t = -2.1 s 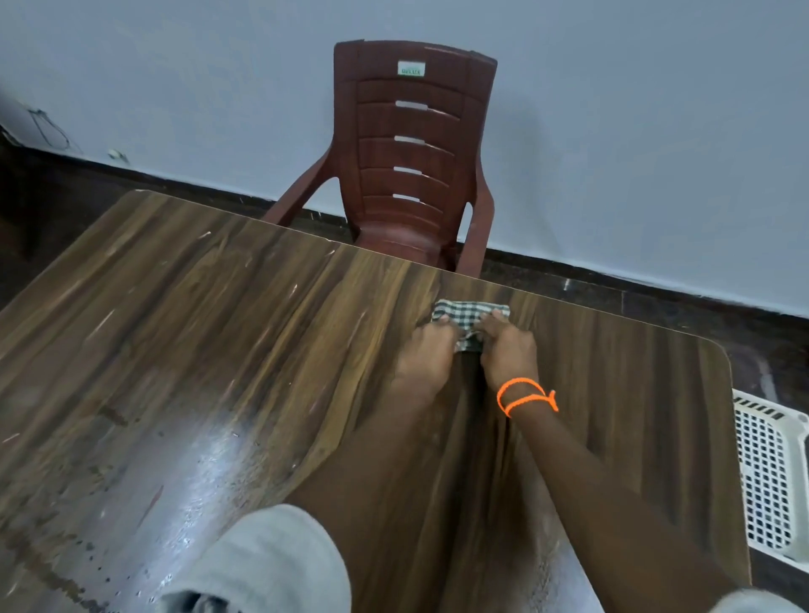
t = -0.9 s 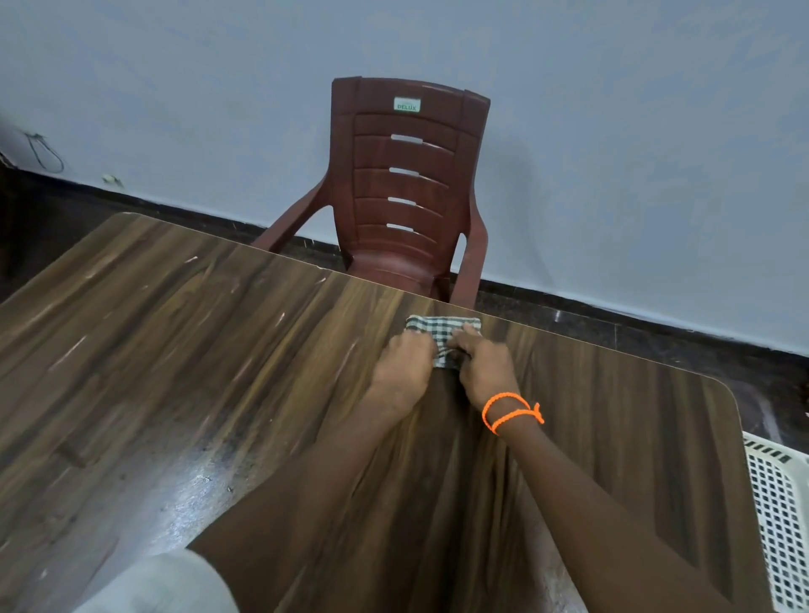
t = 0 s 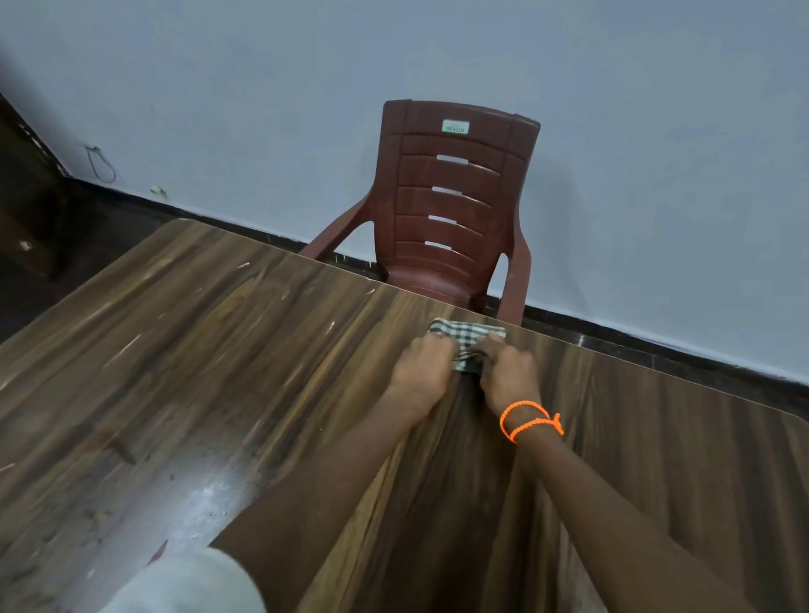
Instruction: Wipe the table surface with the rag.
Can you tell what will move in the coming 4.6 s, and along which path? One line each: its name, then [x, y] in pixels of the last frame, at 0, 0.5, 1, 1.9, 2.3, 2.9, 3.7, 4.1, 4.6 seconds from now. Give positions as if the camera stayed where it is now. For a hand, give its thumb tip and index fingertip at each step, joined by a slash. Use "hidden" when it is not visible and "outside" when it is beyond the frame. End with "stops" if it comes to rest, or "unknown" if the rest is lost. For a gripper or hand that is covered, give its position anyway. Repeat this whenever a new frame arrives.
green and white checkered rag: [466, 341] [415, 363] [412, 367] [374, 441] [393, 448] [379, 513] [327, 557] outside outside
left hand: [438, 354]/[450, 356] [387, 377]/[397, 378] [389, 385]/[400, 369] [355, 462]/[363, 448] [364, 477]/[376, 463] [348, 555]/[368, 527] [293, 604]/[305, 574] outside outside
right hand: [492, 364]/[471, 351] [442, 391]/[415, 369] [436, 398]/[412, 371] [404, 478]/[378, 456] [420, 478]/[399, 454] [412, 547]/[392, 521] [357, 603]/[329, 577] outside outside

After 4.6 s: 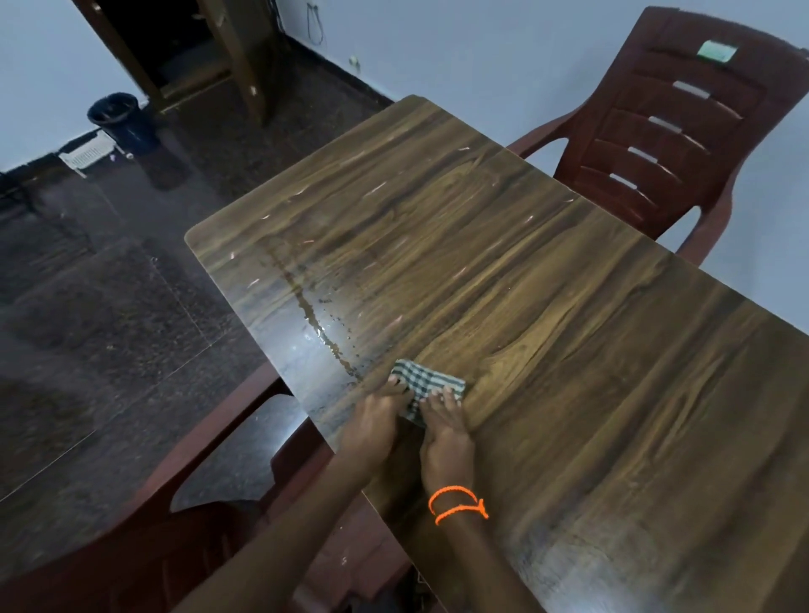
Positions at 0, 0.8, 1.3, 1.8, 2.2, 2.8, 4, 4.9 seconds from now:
green and white checkered rag: [425, 388] [379, 431] [372, 405] [371, 437] [366, 423] [350, 441] [317, 405] [365, 389]
left hand: [405, 411]/[415, 396] [360, 454]/[370, 442] [344, 422]/[354, 422] [340, 460]/[350, 462] [335, 441]/[346, 441] [319, 455]/[334, 435] [272, 436]/[308, 399] [325, 412]/[365, 380]
right hand: [436, 426]/[424, 403] [394, 468]/[379, 446] [389, 441]/[374, 420] [396, 473]/[376, 445] [383, 455]/[366, 431] [365, 471]/[363, 446] [312, 441]/[320, 419] [352, 422]/[366, 400]

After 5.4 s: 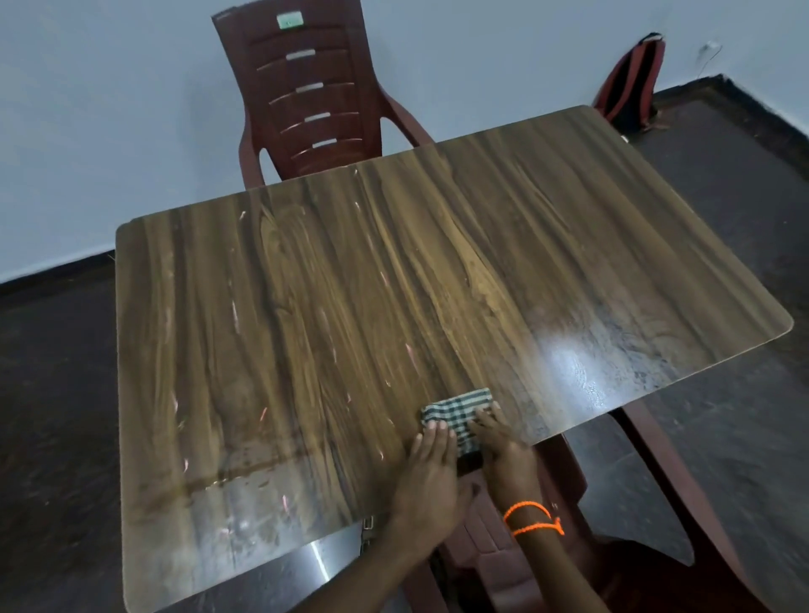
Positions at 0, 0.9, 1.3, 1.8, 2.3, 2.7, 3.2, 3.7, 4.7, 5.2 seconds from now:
green and white checkered rag: [458, 417] [464, 372] [417, 363] [430, 317] [440, 316] [399, 307] [408, 272] [413, 277] [378, 225] [396, 225]
left hand: [475, 480]/[450, 426] [477, 417]/[453, 375] [423, 404]/[409, 373] [436, 343]/[418, 321] [442, 345]/[429, 313] [392, 322]/[395, 312] [394, 289]/[400, 282] [399, 294]/[407, 285] [365, 241]/[371, 238] [384, 241]/[389, 238]
right hand: [486, 443]/[470, 426] [485, 393]/[473, 377] [439, 386]/[425, 372] [445, 336]/[438, 325] [462, 340]/[451, 322] [418, 327]/[407, 315] [427, 293]/[415, 275] [437, 304]/[423, 284] [398, 240]/[386, 226] [417, 249]/[406, 231]

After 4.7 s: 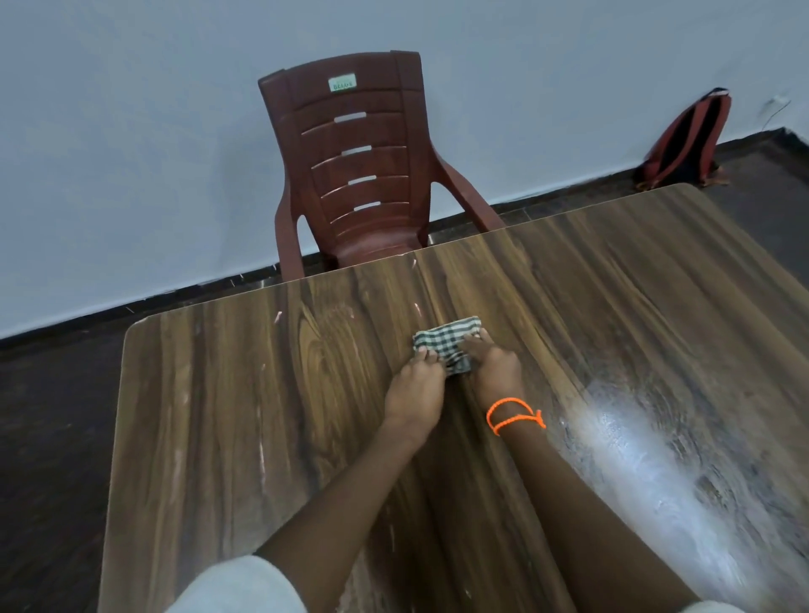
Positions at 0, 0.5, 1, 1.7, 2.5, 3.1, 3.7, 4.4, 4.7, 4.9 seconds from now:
green and white checkered rag: [449, 344] [471, 344] [425, 337] [415, 313] [386, 275] [373, 266] [379, 273] [368, 301] [333, 326] [352, 365]
left hand: [433, 368]/[438, 358] [458, 369]/[461, 360] [417, 362]/[422, 357] [411, 327]/[415, 318] [380, 290]/[379, 295] [356, 283]/[363, 284] [361, 289]/[369, 291] [357, 319]/[361, 321] [314, 345]/[324, 342] [340, 389]/[350, 385]
right hand: [474, 365]/[459, 345] [496, 375]/[482, 351] [459, 360]/[438, 342] [449, 333]/[430, 317] [418, 289]/[397, 279] [397, 279]/[382, 268] [406, 285]/[389, 273] [402, 316]/[382, 302] [361, 342]/[345, 329] [393, 385]/[367, 369]

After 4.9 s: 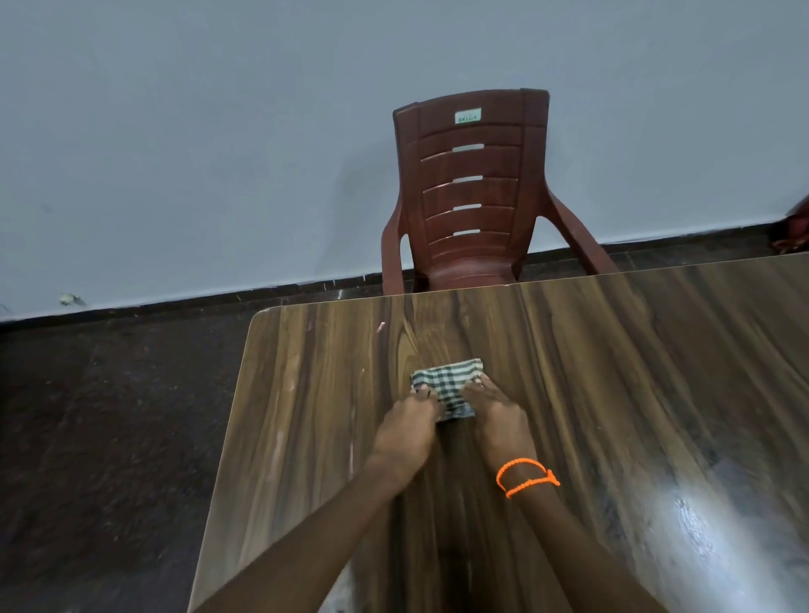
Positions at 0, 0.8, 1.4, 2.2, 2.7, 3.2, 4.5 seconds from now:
green and white checkered rag: [447, 387] [470, 435] [456, 456] [482, 515] [485, 497] [521, 528] outside
left hand: [434, 409]/[442, 407] [451, 462]/[466, 452] [435, 483]/[447, 476] [461, 547]/[478, 522] [462, 523]/[475, 518] [500, 562]/[514, 542] outside
right hand: [485, 416]/[461, 394] [513, 474]/[487, 445] [494, 495]/[471, 467] [521, 571]/[499, 530] [514, 535]/[499, 503] [551, 572]/[540, 536] outside

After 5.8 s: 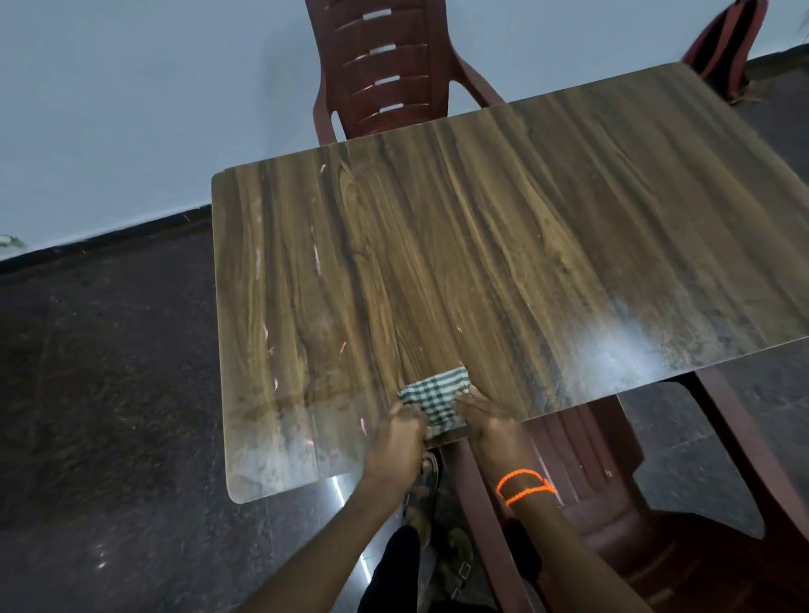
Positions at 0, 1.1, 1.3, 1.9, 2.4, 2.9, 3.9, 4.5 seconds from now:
green and white checkered rag: [435, 399] [423, 394] [387, 420] [373, 401] [397, 384] [366, 393] [383, 315] [382, 304]
left hand: [415, 435]/[428, 434] [417, 422]/[424, 402] [372, 463]/[385, 444] [359, 424]/[368, 420] [384, 403]/[394, 385] [358, 415]/[367, 398] [369, 333]/[379, 328] [367, 323]/[378, 315]
right hand: [472, 424]/[451, 404] [457, 412]/[436, 395] [433, 446]/[401, 425] [403, 414]/[378, 396] [431, 400]/[406, 383] [404, 414]/[375, 394] [408, 339]/[392, 321] [415, 332]/[394, 309]

